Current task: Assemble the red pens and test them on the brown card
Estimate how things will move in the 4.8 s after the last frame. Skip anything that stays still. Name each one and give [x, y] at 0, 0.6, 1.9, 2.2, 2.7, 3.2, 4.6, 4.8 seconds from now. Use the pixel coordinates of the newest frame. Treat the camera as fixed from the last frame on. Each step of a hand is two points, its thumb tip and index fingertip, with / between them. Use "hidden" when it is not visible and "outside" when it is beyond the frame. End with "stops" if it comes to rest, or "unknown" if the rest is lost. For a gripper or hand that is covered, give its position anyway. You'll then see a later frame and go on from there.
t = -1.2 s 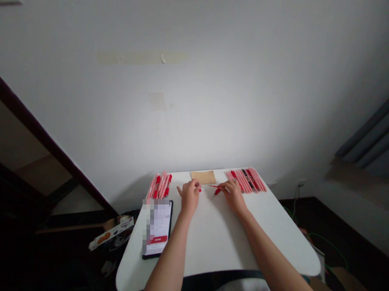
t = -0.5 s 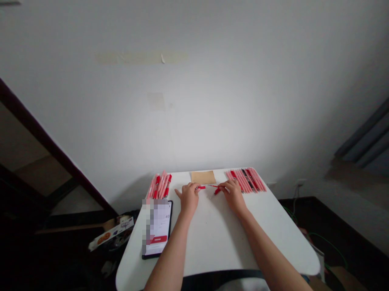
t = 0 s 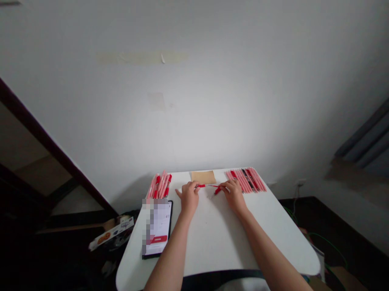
red pen clicker top: [218, 192] [218, 192] [218, 192] [218, 192] [218, 192] [216, 191] [227, 183] [227, 183]
left hand: [197, 189]/[200, 186] [200, 190]/[203, 187] [204, 191]/[207, 188] [205, 192]/[207, 189] [201, 189]/[204, 186] [198, 189]/[201, 186] stops
right hand: [221, 186]/[218, 187] [220, 187]/[217, 187] [218, 188]/[215, 189] [218, 188]/[215, 189] [221, 186]/[220, 178] [219, 190]/[214, 188] [228, 182]/[225, 182] [228, 182]/[225, 182]

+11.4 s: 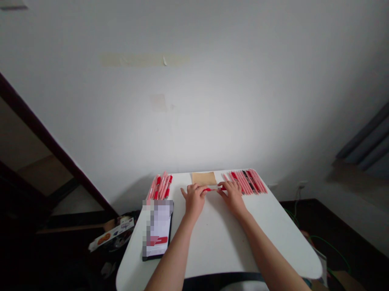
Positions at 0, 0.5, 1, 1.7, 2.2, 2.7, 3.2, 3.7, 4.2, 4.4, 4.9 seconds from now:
clear pen barrel with red grip: [209, 190] [209, 190] [210, 190] [210, 190] [210, 190] [210, 191] [210, 190] [209, 191] [211, 190] [212, 189] [224, 195]
red pen clicker top: [221, 188] [222, 189] [222, 189] [221, 191] [221, 190] [221, 190] [220, 191] [220, 191] [226, 186] [227, 184] [235, 183]
right hand: [219, 189]/[218, 188] [218, 189]/[218, 187] [218, 189]/[218, 187] [218, 189]/[218, 191] [218, 190]/[217, 190] [218, 190]/[218, 190] [218, 190]/[217, 191] [217, 191]/[217, 190] [220, 189]/[223, 185] [225, 184]/[224, 184] [242, 177]/[234, 183]

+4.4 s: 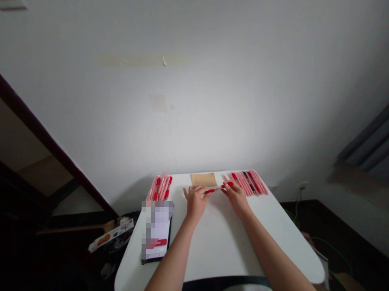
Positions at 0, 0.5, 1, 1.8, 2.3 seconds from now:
clear pen barrel with red grip: [213, 190] [225, 196] stops
red pen clicker top: [228, 185] [236, 184] stops
right hand: [226, 185]/[225, 185] [242, 178]/[235, 184] [244, 179]/[238, 189] stops

